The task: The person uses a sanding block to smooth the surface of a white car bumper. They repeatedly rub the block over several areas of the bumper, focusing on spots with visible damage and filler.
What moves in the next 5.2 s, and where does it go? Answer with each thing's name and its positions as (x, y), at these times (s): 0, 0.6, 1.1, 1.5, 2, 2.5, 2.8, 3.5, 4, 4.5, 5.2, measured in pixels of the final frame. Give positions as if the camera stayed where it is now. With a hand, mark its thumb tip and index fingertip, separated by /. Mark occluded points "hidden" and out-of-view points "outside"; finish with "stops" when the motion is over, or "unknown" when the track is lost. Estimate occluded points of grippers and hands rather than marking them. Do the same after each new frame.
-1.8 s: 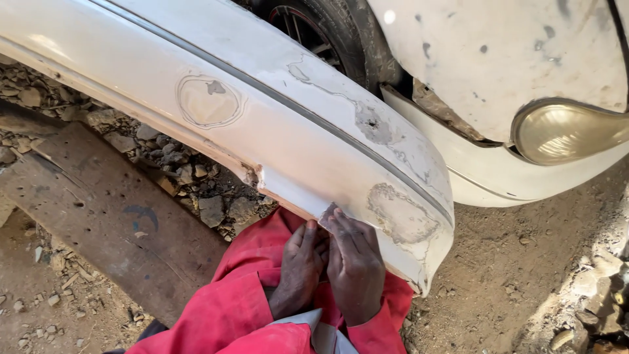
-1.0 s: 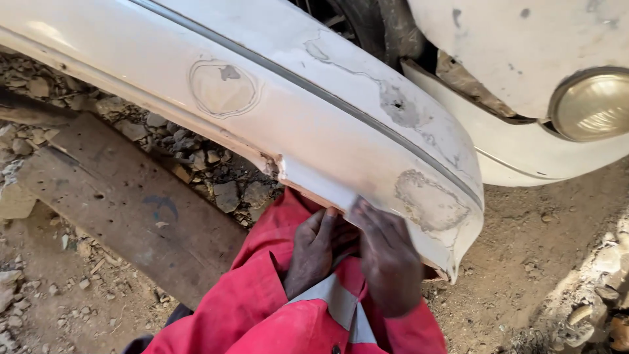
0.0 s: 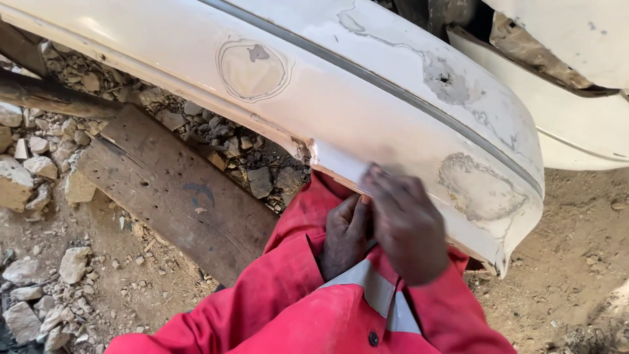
small folded sandpaper pad: (370, 179) (391, 195) (398, 199) (332, 160) (358, 173) (379, 191) (316, 155) (315, 157) (363, 172) (411, 204) (417, 212)
right hand: (377, 192)/(364, 183) (402, 209)/(388, 192) (405, 211)/(392, 200) (346, 176)/(331, 166) (366, 185)/(352, 176) (389, 201)/(378, 193) (328, 165)/(318, 158) (333, 164)/(319, 156) (375, 187)/(355, 176) (423, 219)/(409, 202) (425, 221)/(413, 212)

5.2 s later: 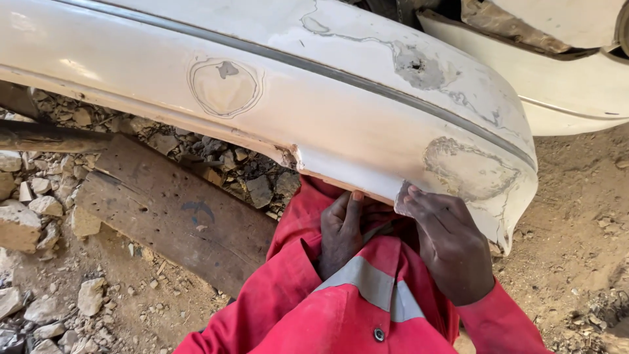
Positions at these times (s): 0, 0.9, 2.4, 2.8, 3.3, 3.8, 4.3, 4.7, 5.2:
small folded sandpaper pad: (405, 199) (340, 178) (341, 179) (349, 174) (403, 194) (415, 193) (365, 180) (421, 196) (450, 209)
right hand: (415, 207)/(401, 200) (352, 189)/(342, 180) (355, 189)/(340, 182) (358, 186)/(345, 176) (409, 205)/(398, 197) (421, 203)/(406, 194) (378, 192)/(363, 185) (427, 206)/(413, 200) (452, 220)/(434, 208)

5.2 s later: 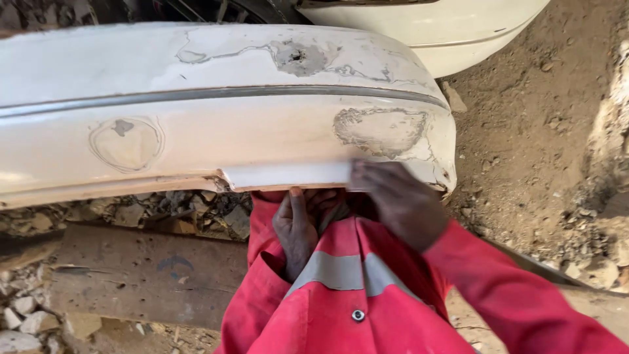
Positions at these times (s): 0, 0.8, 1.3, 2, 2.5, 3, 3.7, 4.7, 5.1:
small folded sandpaper pad: (359, 175) (362, 184) (371, 186) (353, 176) (297, 179) (268, 178) (265, 182) (337, 179) (278, 187)
right hand: (363, 184)/(347, 180) (366, 189)/(355, 188) (378, 192)/(368, 188) (360, 183)/(349, 179) (308, 187)/(294, 182) (280, 189)/(269, 178) (279, 188)/(266, 186) (343, 187)/(331, 184) (288, 190)/(276, 189)

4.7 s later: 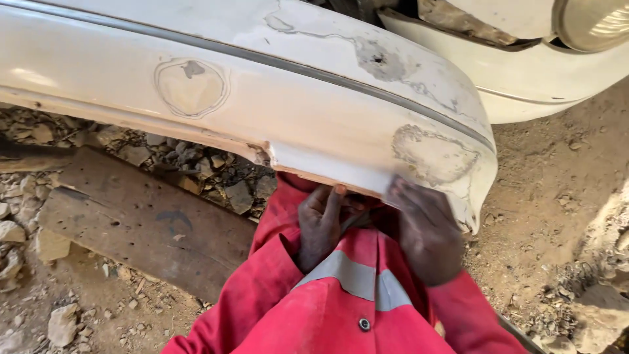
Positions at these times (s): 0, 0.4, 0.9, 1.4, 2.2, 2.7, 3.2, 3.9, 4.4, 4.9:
small folded sandpaper pad: (395, 191) (339, 179) (442, 202) (503, 246) (374, 188) (474, 205) (405, 190) (386, 184) (319, 167) (271, 152)
right hand: (398, 201)/(387, 194) (348, 186)/(337, 181) (447, 212)/(449, 200) (498, 254)/(506, 234) (390, 206)/(376, 188) (470, 218)/(467, 203) (414, 203)/(405, 188) (393, 195)/(380, 188) (334, 178)/(313, 167) (277, 159)/(271, 153)

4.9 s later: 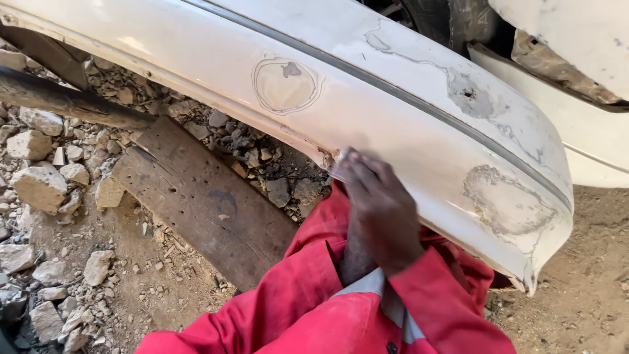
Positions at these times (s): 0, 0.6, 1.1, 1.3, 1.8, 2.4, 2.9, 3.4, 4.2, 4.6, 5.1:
small folded sandpaper pad: (343, 165) (423, 212) (376, 181) (446, 218) (350, 166) (538, 278) (493, 217) (488, 196) (463, 191) (460, 174) (442, 169)
left hand: (391, 214)/(394, 219) (406, 213)/(405, 221) (396, 217)/(399, 223) (400, 213)/(399, 223) (397, 217)/(398, 220) (400, 211)/(403, 213) (400, 214)/(404, 218) (401, 214)/(403, 221) (399, 213)/(403, 216) (407, 211)/(406, 222) (407, 209)/(406, 222)
right hand: (348, 173)/(342, 166) (428, 223)/(419, 211) (386, 195)/(373, 183) (451, 236)/(440, 214) (353, 186)/(351, 167) (534, 282)/(541, 269) (497, 222)/(495, 210) (496, 195)/(496, 183) (466, 191)/(492, 176) (463, 182)/(464, 180) (433, 179)/(438, 171)

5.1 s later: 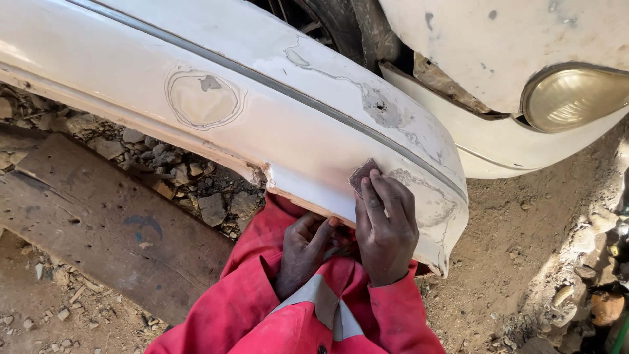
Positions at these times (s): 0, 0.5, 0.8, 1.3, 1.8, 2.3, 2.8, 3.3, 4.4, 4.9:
small folded sandpaper pad: (366, 178) (365, 175) (359, 185) (364, 171) (366, 175) (362, 189) (366, 184) (375, 165) (364, 190) (361, 181)
right hand: (359, 187)/(363, 179) (357, 186)/(366, 175) (353, 197)/(359, 186) (359, 188)/(364, 178) (361, 189)/(364, 180) (359, 200)/(363, 189) (363, 196)/(368, 185) (368, 186)/(372, 172) (361, 205)/(363, 193) (357, 193)/(359, 183)

